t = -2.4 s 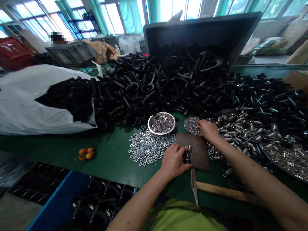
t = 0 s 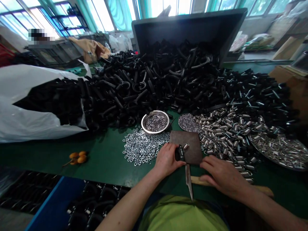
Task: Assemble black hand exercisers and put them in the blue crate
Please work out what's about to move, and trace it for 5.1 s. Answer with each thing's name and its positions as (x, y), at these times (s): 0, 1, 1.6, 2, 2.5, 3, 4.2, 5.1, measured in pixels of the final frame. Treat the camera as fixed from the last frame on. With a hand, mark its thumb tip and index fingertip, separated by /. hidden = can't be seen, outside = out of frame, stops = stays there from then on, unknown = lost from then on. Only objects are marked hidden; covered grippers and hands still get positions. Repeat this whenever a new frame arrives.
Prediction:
wooden-handled hammer: (216, 183) (209, 160) (216, 188) (219, 188) stops
black exerciser handle with spring: (179, 154) (179, 153) (175, 151) (199, 161) (196, 156) (196, 162) (189, 166) (185, 159)
black hooked exerciser handle: hidden hidden hidden hidden (130, 99) (138, 113) (173, 157) (174, 143)
left hand: (185, 164)/(180, 147) (185, 165)/(180, 150) (187, 157)/(176, 147) (175, 136)/(175, 129) (134, 96)/(133, 97) (140, 116)/(142, 105) (190, 171)/(173, 139) (179, 143)/(177, 133)
right hand: (202, 175)/(201, 169) (206, 155)/(198, 145) (204, 180)/(200, 165) (194, 150)/(192, 150) (195, 152)/(192, 151) (193, 151)/(191, 150) (189, 157)/(184, 163) (181, 140)/(186, 142)

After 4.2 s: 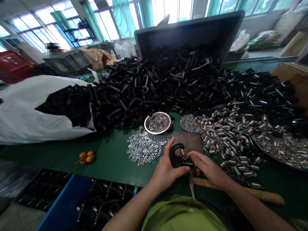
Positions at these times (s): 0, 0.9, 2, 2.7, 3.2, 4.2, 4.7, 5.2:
wooden-handled hammer: (222, 187) (222, 187) (222, 187) (222, 187) (222, 187) (213, 154) (219, 172) (236, 190)
black exerciser handle with spring: (190, 165) (187, 159) (187, 158) (187, 160) (188, 160) (186, 161) (186, 161) (173, 152)
black hooked exerciser handle: (174, 156) (175, 144) (175, 155) (179, 147) (180, 147) (177, 148) (177, 151) (186, 153)
left hand: (189, 169)/(174, 139) (180, 142)/(178, 133) (154, 124)/(155, 124) (182, 146)/(180, 147) (184, 151)/(183, 151) (177, 157)/(184, 148) (175, 158)/(179, 148) (188, 160)/(187, 151)
right hand: (189, 156)/(185, 162) (182, 140)/(187, 142) (177, 125)/(174, 124) (183, 137)/(184, 139) (188, 144)/(186, 140) (205, 148)/(196, 139) (203, 165)/(193, 155) (225, 188)/(211, 179)

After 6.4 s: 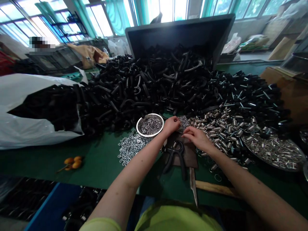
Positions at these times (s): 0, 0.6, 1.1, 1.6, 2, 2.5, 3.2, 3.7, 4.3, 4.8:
wooden-handled hammer: (221, 190) (221, 190) (221, 190) (228, 191) (222, 162) (202, 155) (205, 159) (220, 179) (215, 187) (216, 186)
black exerciser handle with spring: (170, 160) (169, 161) (171, 156) (170, 160) (170, 160) (170, 159) (169, 154) (163, 159) (126, 165) (93, 170)
black hooked exerciser handle: (182, 159) (182, 159) (181, 160) (182, 160) (182, 161) (182, 161) (181, 164) (175, 167) (105, 172) (104, 171)
left hand: (180, 123)/(181, 124) (167, 145)/(165, 145) (175, 152)/(175, 152) (177, 152)/(177, 150) (178, 152)/(176, 151) (178, 152)/(176, 151) (172, 162)/(171, 159) (165, 163)/(164, 161) (111, 152)/(110, 149) (195, 118)/(193, 112)
right hand: (184, 135)/(182, 134) (177, 142)/(176, 142) (184, 148)/(180, 142) (220, 191)/(216, 187) (219, 160)/(210, 144) (199, 152)/(194, 142) (202, 164)/(194, 149) (209, 176)/(201, 161) (207, 191)/(202, 179) (210, 177)/(204, 170)

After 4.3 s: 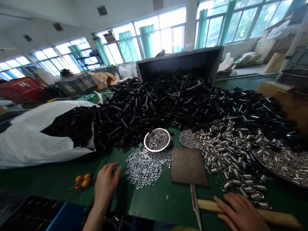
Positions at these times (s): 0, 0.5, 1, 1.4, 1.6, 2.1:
black exerciser handle with spring: (134, 182) (105, 187) stops
black exerciser handle with screw: hidden (198, 124) (186, 127) (175, 146) (158, 162) (160, 177)
left hand: (121, 168)/(119, 165) (200, 132)/(197, 126) (188, 123)/(190, 126) (180, 155)/(179, 143) (163, 160)/(163, 155) (156, 177)/(160, 177)
right hand: (222, 214)/(215, 199) (223, 196)/(215, 188) (233, 171)/(225, 167) (218, 159)/(210, 160) (217, 158)/(213, 158) (225, 159)/(229, 164)

